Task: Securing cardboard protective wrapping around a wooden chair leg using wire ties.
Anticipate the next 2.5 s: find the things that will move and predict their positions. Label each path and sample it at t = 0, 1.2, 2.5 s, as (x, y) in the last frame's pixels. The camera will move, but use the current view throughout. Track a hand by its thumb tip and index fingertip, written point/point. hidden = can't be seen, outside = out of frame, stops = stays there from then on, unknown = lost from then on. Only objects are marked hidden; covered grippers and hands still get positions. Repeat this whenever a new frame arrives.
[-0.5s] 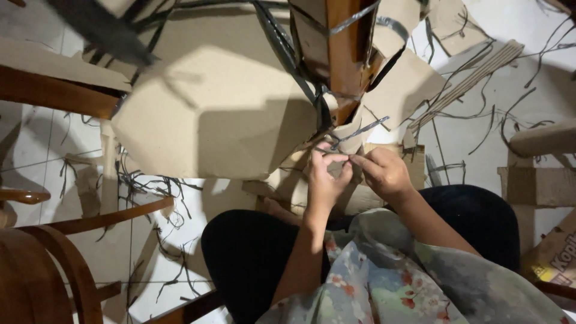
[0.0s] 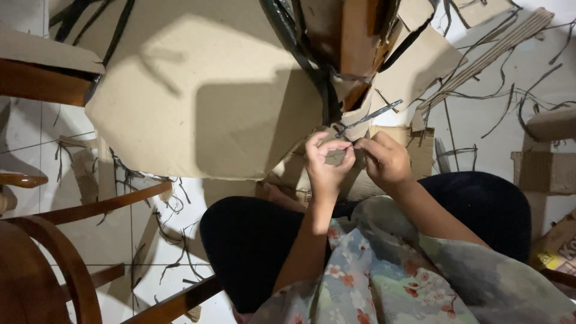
black plastic tie strip: (349, 129) (376, 100) hidden
left hand: (352, 149)/(327, 131) (333, 147)/(325, 139) (316, 194)/(318, 197)
right hand: (363, 142)/(354, 144) (384, 178)/(385, 167) (303, 149)/(316, 141)

